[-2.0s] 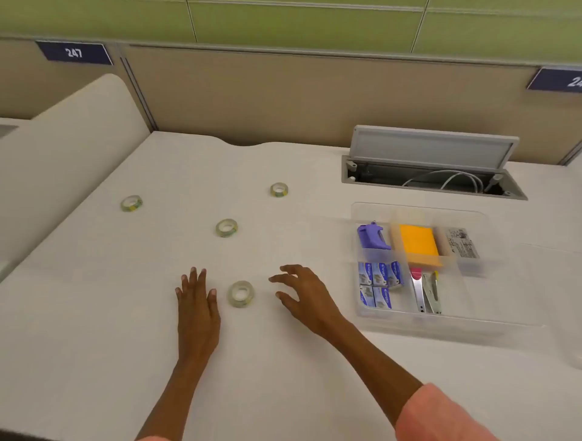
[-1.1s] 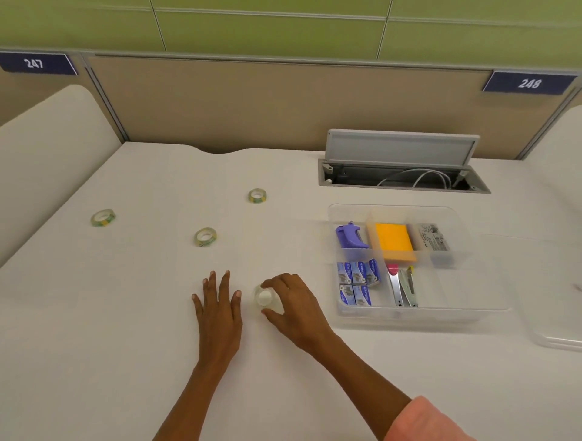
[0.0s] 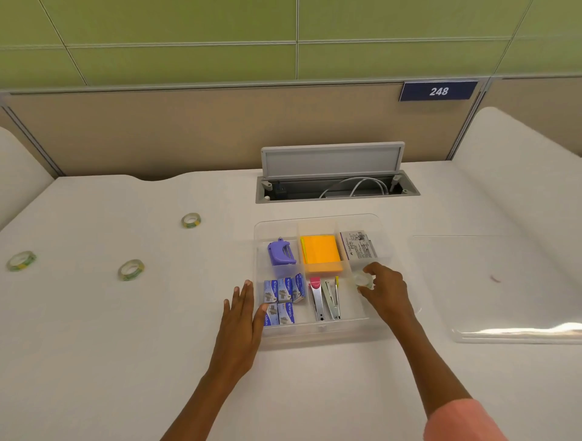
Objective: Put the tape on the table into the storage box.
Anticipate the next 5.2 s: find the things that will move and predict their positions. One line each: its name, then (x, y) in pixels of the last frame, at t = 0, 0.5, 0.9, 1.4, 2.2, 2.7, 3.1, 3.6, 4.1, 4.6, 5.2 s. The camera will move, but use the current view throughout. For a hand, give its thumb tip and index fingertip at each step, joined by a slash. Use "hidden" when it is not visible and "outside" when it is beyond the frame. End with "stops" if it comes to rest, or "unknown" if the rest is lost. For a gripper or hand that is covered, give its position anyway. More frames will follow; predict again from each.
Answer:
small clear tape roll: (131, 269) (131, 269) (131, 269) (131, 269) (130, 270) (167, 288) (265, 252) (377, 289) (368, 300) (369, 302) (370, 305)
left hand: (263, 307)/(247, 279) (262, 307)/(248, 281) (255, 305)/(239, 276) (176, 313)/(158, 289) (110, 319)/(116, 299) (112, 320)/(120, 303) (190, 294)/(192, 273) (269, 308)/(248, 280) (268, 310)/(249, 282) (256, 311)/(246, 271) (169, 292)/(156, 276)
right hand: (357, 290)/(365, 273) (359, 291)/(364, 276) (360, 287)/(361, 273) (252, 270)/(249, 258) (150, 282)/(131, 265) (163, 295)/(166, 276) (261, 264)/(271, 234) (366, 304)/(380, 290) (363, 312)/(377, 294) (355, 283)/(363, 270) (215, 259)/(213, 241)

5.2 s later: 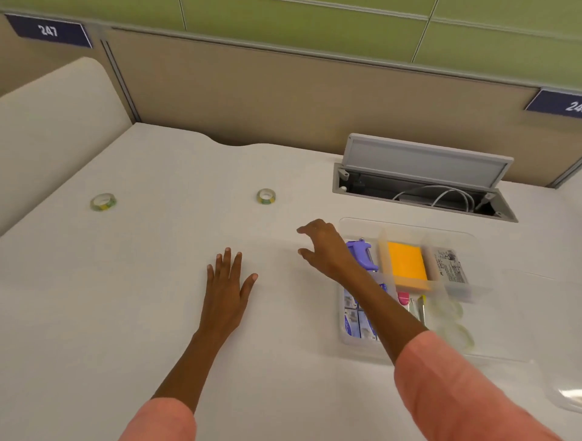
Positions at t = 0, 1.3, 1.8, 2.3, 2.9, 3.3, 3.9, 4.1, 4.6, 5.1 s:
small clear tape roll: (266, 195) (276, 253) (355, 261) (479, 308) (471, 310) stops
left hand: (256, 273)/(237, 250) (239, 267)/(223, 248) (309, 270)/(295, 249) (404, 327)/(369, 271) (410, 328)/(375, 274) (411, 329)/(375, 273) (374, 321)/(344, 267) (309, 307)/(284, 260) (157, 286)/(136, 264) (124, 268)/(104, 255)
right hand: (301, 248)/(299, 227) (270, 265)/(275, 242) (345, 274)/(358, 245) (472, 324)/(480, 297) (467, 322)/(469, 294) (467, 320)/(459, 298) (418, 287)/(412, 268) (352, 282)/(345, 257) (208, 272)/(198, 255) (134, 230)/(122, 205)

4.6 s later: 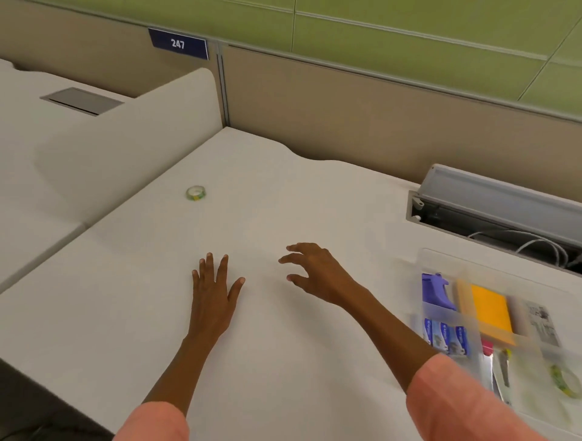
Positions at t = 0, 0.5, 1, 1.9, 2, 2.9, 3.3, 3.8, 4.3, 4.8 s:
small clear tape roll: (195, 193) (195, 193) (200, 197) (331, 275) (384, 284) outside (578, 413) (576, 415) (579, 419) outside
left hand: (239, 278)/(224, 255) (213, 256)/(195, 241) (211, 255)/(195, 239) (279, 276)/(267, 256) (318, 278)/(306, 257) (552, 380)/(557, 371) (580, 403)/(571, 391) (576, 404)/(565, 396) (574, 400)/(571, 380) (579, 402)/(567, 390)
right hand: (289, 275)/(280, 257) (222, 223)/(216, 199) (197, 221)/(198, 198) (334, 285)/(341, 254) (379, 294)/(389, 262) (576, 415)/outside (568, 411)/outside (581, 403)/(561, 389) (574, 399)/(557, 375) (581, 406)/(560, 395)

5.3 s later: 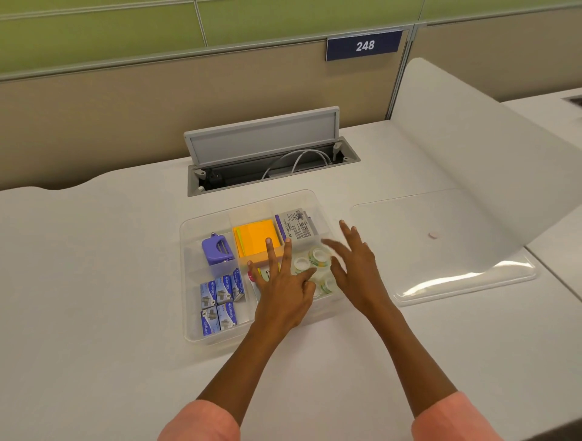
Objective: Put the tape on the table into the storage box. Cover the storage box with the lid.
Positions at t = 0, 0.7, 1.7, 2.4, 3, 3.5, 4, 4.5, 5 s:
clear plastic lid with red dot: (436, 241) (433, 240) (309, 88) (262, 228) (267, 247) (266, 254) (265, 256) (271, 258) (270, 259)
left hand: (312, 275)/(315, 262) (296, 284)/(281, 245) (195, 229)/(184, 213) (168, 278)/(167, 277) (185, 311)/(181, 302) (186, 319)/(183, 303) (170, 268)/(158, 261) (216, 229)/(197, 206) (223, 229)/(203, 208)
right hand: (334, 257)/(326, 240) (390, 291)/(390, 291) (385, 146)/(407, 145) (332, 239)/(340, 240) (343, 263)/(350, 259) (345, 278)/(348, 279) (333, 244)/(350, 237) (279, 220)/(287, 190) (273, 218)/(289, 191)

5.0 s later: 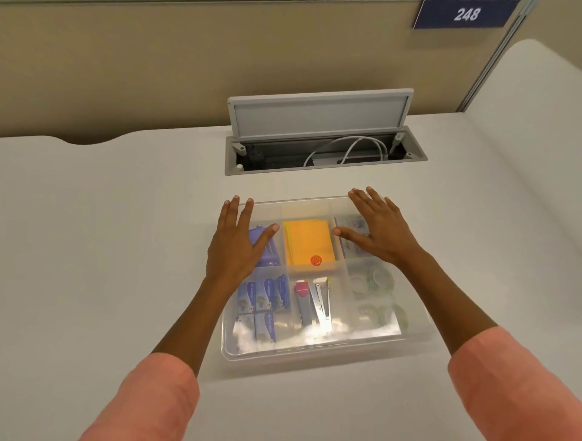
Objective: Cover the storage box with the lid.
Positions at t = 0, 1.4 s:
left hand: (272, 229)/(248, 197) (292, 327)/(243, 260)
right hand: (339, 229)/(351, 191) (325, 325)/(332, 266)

